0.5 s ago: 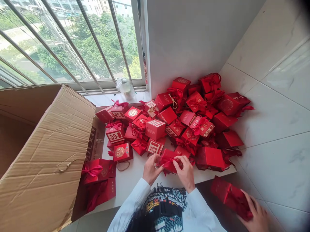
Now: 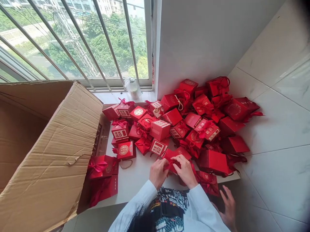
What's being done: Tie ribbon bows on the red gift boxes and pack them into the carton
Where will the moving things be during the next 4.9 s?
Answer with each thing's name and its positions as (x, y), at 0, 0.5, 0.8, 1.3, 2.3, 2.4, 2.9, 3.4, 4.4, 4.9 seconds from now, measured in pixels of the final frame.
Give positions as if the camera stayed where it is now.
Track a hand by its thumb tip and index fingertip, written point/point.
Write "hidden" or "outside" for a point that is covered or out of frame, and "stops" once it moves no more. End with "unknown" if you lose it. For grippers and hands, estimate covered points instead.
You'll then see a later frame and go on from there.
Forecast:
small red gift box with ribbon bow: (171, 161) (170, 160) (169, 161) (170, 162) hidden hidden outside (21, 199) outside (20, 190)
left hand: (168, 166)/(169, 167) (166, 169)/(167, 172) (163, 156)/(161, 160) (163, 162)/(161, 157) unknown
right hand: (184, 174)/(181, 167) (174, 161)/(171, 162) (174, 163)/(171, 159) (172, 170)/(176, 148) unknown

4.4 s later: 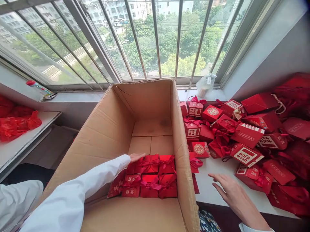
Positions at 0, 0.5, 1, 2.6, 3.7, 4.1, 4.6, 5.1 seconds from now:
small red gift box with ribbon bow: (135, 166) (143, 160) hidden hidden hidden hidden hidden hidden
wide red gift box with ribbon bow: (288, 198) (288, 198) (258, 185) (253, 174) (245, 174) (236, 169) (238, 170) (242, 170)
right hand: (215, 182)/(208, 176) (259, 193)/(248, 184) (282, 190)/(297, 176) outside unknown

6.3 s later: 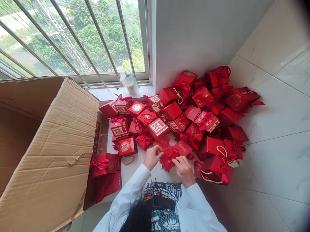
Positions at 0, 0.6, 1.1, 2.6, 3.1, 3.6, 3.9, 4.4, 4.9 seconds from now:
left hand: (161, 153)/(162, 154) (161, 156)/(159, 156) (166, 150)/(164, 154) (162, 149)/(162, 150) (172, 155)/(171, 154) (171, 157)/(171, 153) (171, 154)/(171, 154) (172, 154)/(172, 155) (164, 154)/(164, 152)
right hand: (177, 162)/(171, 160) (176, 161)/(172, 159) (176, 162)/(171, 160) (175, 161)/(171, 161) (179, 152)/(179, 150) (177, 149)/(177, 151) (176, 149)/(177, 152) (177, 149)/(177, 152) (175, 150)/(176, 149)

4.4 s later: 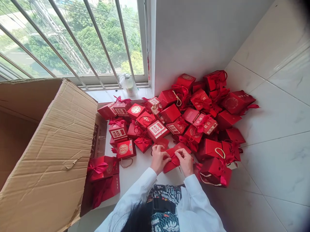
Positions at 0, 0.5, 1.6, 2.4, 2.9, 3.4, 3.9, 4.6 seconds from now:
left hand: (171, 157)/(171, 158) (163, 156)/(164, 155) (162, 155)/(163, 154) (167, 166)/(167, 168) (159, 153)/(158, 154) (164, 157)/(160, 158) (162, 151)/(162, 149) (160, 153)/(165, 151)
right hand: (176, 151)/(176, 154) (174, 153)/(175, 151) (173, 155)/(172, 157) (176, 168)/(172, 169) (169, 160)/(166, 156) (171, 161)/(167, 156) stops

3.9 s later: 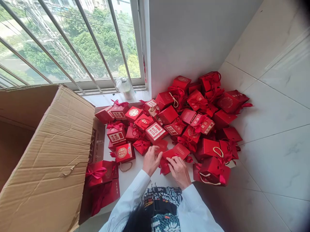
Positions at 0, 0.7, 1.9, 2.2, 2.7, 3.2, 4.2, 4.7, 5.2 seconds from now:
wide red gift box with ribbon bow: (168, 162) (168, 162) (167, 162) (168, 162) (167, 163) (164, 161) (97, 215) (83, 218) (91, 211)
left hand: (161, 153)/(160, 151) (159, 155)/(163, 153) (162, 154)/(159, 152) (161, 153)/(158, 153) (160, 156)/(160, 154) (150, 160)/(150, 156) outside/(105, 213) unknown
right hand: (170, 163)/(166, 158) (170, 163)/(166, 158) (173, 165)/(169, 163) (173, 165)/(169, 166) (173, 174)/(165, 151) (171, 166)/(165, 144) (109, 222)/(96, 194) (91, 227)/(82, 198) (105, 223)/(93, 195)

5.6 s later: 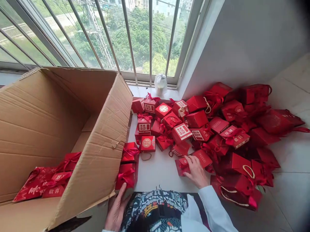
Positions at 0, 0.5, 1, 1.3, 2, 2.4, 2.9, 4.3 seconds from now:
red hexagonal gift box with gold lettering: (184, 166) (186, 167) (212, 158) (203, 164) (145, 164) (147, 161) (150, 163) (150, 163)
red hexagonal gift box with gold lettering: (202, 158) (202, 158) (202, 158) (202, 158) (202, 158) (198, 158) (195, 160) (167, 161)
left hand: (126, 186)/(126, 184) (173, 180)/(169, 166) (207, 175)/(188, 141) (196, 180)/(183, 144) (148, 185)/(153, 162) (150, 170)/(155, 168) (174, 174)/(176, 158) (173, 158)/(167, 151)
right hand: (185, 173)/(182, 157) (189, 174)/(187, 154) (217, 165)/(210, 137) (209, 174)/(202, 143) (149, 180)/(146, 159) (202, 166)/(209, 158) (202, 162)/(206, 158) (170, 175)/(173, 154)

